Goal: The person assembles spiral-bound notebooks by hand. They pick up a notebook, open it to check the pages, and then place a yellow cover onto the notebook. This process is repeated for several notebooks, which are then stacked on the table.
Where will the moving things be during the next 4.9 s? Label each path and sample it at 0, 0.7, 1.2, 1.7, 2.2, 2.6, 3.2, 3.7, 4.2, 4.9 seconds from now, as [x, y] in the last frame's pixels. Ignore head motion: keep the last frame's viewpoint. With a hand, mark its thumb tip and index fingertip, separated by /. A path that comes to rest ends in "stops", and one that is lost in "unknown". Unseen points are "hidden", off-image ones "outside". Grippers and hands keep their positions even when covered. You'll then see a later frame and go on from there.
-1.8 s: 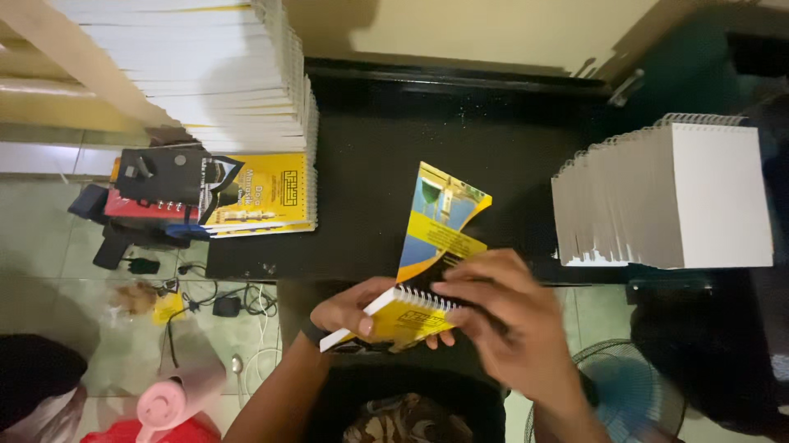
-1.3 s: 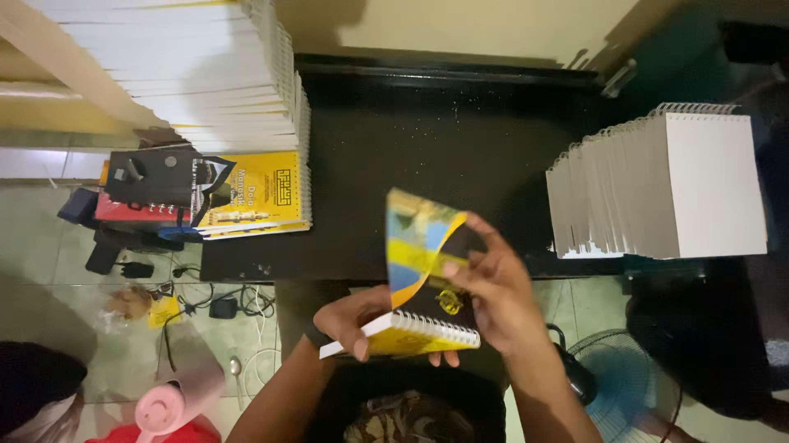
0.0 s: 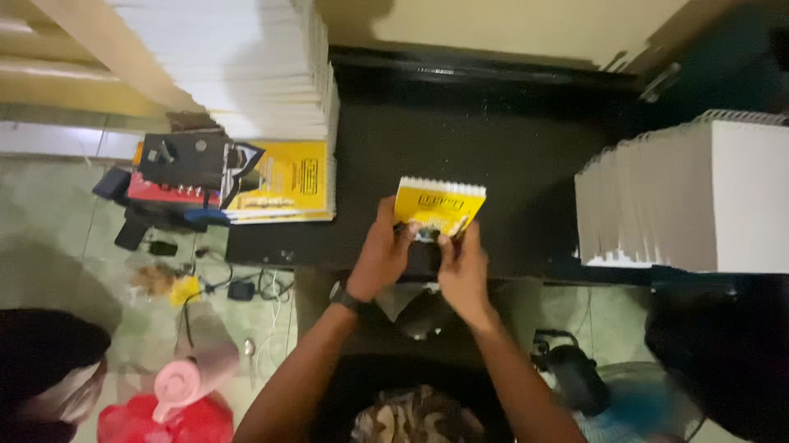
spiral notebook with yellow cover: [438, 212] [279, 166] [277, 172] [275, 172] [276, 172] [282, 177] stops
spiral notebook with yellow cover: [755, 194] [755, 194] [755, 194] [755, 194] [755, 194] [755, 194] [755, 194] [767, 224] [494, 274] [476, 320]
left hand: [416, 227]/[408, 203] [195, 159]/[183, 141] [240, 189]/[227, 166] [242, 195]/[238, 168] [238, 189]/[235, 165] [242, 193]/[231, 169] [242, 186]/[228, 170] [204, 196]/[155, 165] [458, 258]/[459, 236] [444, 309]/[436, 309]
right hand: [445, 245]/[451, 230] [319, 166]/[332, 163] [304, 224]/[333, 174] [323, 230]/[332, 180] [348, 231]/[334, 177] [336, 234]/[352, 180] [350, 240]/[401, 173] [669, 284]/[719, 235] [436, 357]/[458, 296] [456, 292]/[446, 270]

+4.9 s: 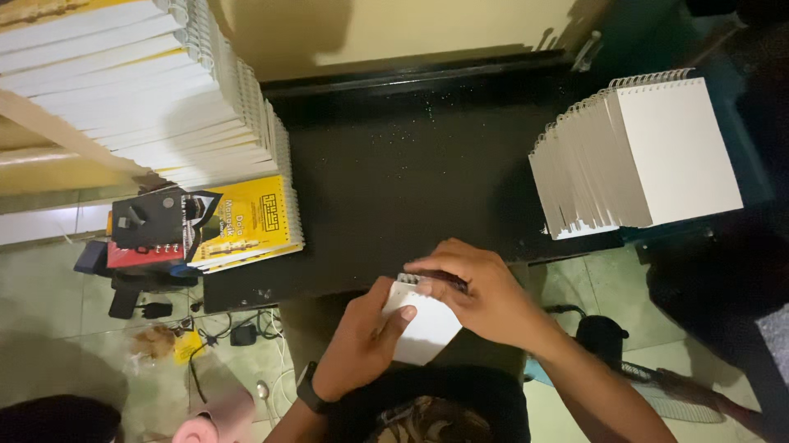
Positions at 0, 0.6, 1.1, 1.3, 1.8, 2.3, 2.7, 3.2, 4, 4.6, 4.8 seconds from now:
spiral notebook with yellow cover: [422, 320] [428, 326] [421, 320] [422, 320] [417, 281] [410, 269] [412, 282] [398, 245] [401, 243] [397, 182] [392, 147]
left hand: [412, 313]/[407, 314] [411, 321]/[410, 317] [409, 316]/[419, 301] [410, 321]/[406, 313] [423, 315]/[373, 297] [399, 292]/[381, 269] [393, 285]/[386, 265] [407, 290]/[362, 246] [398, 299]/[382, 269] [385, 233]/[379, 206] [384, 194]/[379, 169]
right hand: [418, 294]/[405, 274] [435, 301]/[424, 298] [423, 310]/[417, 287] [414, 316]/[418, 292] [415, 288]/[423, 264] [414, 294]/[420, 214] [412, 257]/[403, 241] [399, 212]/[397, 187] [428, 294]/[425, 259] [424, 232]/[423, 202] [416, 192]/[419, 166]

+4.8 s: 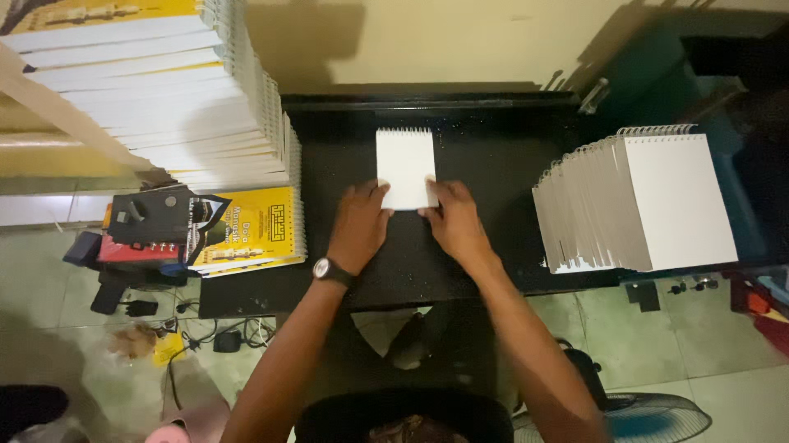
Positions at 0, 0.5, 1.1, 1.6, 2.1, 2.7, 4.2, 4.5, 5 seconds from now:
spiral notebook with yellow cover: [406, 169] [404, 150] [404, 153] [404, 150] [406, 150] [407, 188] [421, 240] stops
left hand: [393, 214]/[391, 189] [394, 188]/[392, 171] [396, 193]/[393, 174] [396, 190]/[393, 171] [393, 190]/[390, 170] [381, 233]/[366, 200] [402, 242]/[408, 237] stops
right hand: [426, 215]/[430, 190] [422, 191]/[427, 168] [422, 192]/[427, 170] [420, 194]/[426, 171] [420, 191]/[427, 167] [425, 232]/[437, 195] [422, 230]/[425, 223] [424, 233]/[428, 233] [425, 231]/[431, 224]

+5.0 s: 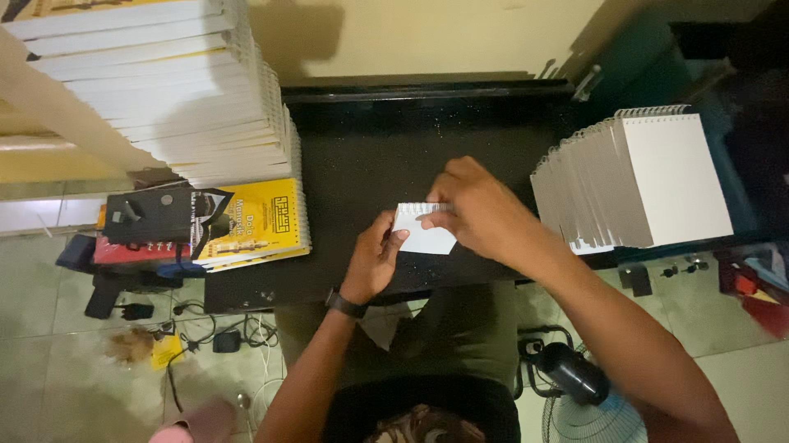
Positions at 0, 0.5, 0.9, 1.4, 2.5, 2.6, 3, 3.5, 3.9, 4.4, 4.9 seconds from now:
spiral notebook with yellow cover: [425, 228] [429, 228] [430, 225] [410, 247] [436, 334] [426, 330] [414, 301] [397, 314] [449, 240] [428, 215] [307, 226]
left hand: [407, 230]/[412, 226] [408, 232]/[412, 227] [409, 232]/[411, 223] [431, 266]/[382, 196] [388, 354]/[473, 352] [377, 348]/[465, 338] [344, 331]/[425, 323] [350, 334]/[432, 314] [420, 273]/[385, 212] [403, 238]/[400, 206] [267, 229]/[244, 204]
right hand: [429, 219]/[435, 211] [446, 224]/[456, 214] [451, 223]/[458, 209] [441, 347]/[450, 245] [440, 234]/[448, 216] [455, 230]/[461, 190] [467, 275]/[477, 226] [469, 337]/[440, 267] [471, 251]/[472, 232] [431, 249]/[446, 219] [356, 234]/[359, 205]

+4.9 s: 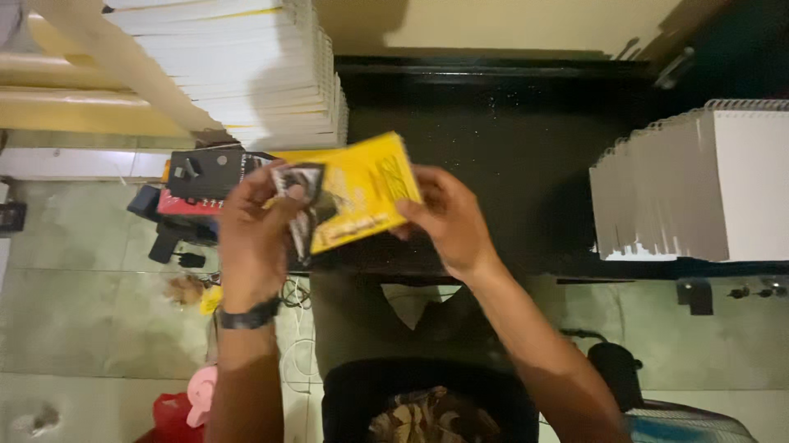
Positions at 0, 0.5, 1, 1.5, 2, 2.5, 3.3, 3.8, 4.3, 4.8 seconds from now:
spiral notebook with yellow cover: [346, 197] [283, 202] [286, 180] stops
spiral notebook with white pages: [756, 183] [756, 183] [756, 183] [756, 183] [756, 183] [756, 183] [782, 207] outside outside [727, 227]
left hand: [308, 196]/[289, 170] [296, 268]/[285, 268] [239, 194]/[233, 183] [289, 229]/[224, 172] [299, 226]/[236, 165] [297, 229]/[238, 176] [428, 315]/[424, 296] [582, 321]/[601, 280] [678, 253]/[704, 228] [586, 207]/[624, 184]
right hand: [394, 209]/[400, 181] [319, 179]/[304, 163] [323, 170]/[338, 166] [309, 225]/[350, 180] [305, 239]/[345, 178] [316, 230]/[347, 171] [729, 304]/[731, 225] [702, 286]/[743, 217] outside [654, 281]/[656, 269]

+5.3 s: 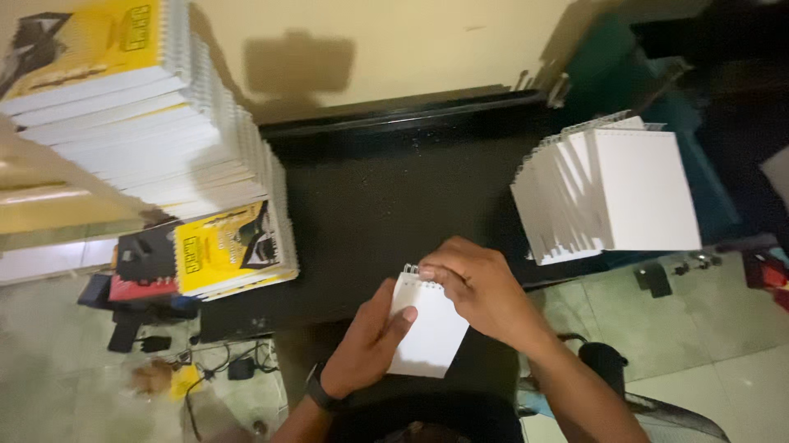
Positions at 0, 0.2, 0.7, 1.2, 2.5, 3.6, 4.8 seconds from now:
spiral notebook with white pages: [427, 322] [416, 334] [407, 342] [402, 349] [415, 282] [401, 201] [394, 169]
left hand: [412, 315]/[422, 301] [397, 326]/[404, 322] [387, 327]/[395, 325] [395, 349]/[390, 329] [391, 299]/[387, 319] [383, 246]/[379, 228] [381, 198]/[382, 184]
right hand: [430, 274]/[422, 279] [413, 285]/[423, 303] [429, 302]/[419, 301] [416, 315]/[408, 317] [415, 254]/[402, 237] [419, 241]/[415, 220] [410, 201]/[408, 180]

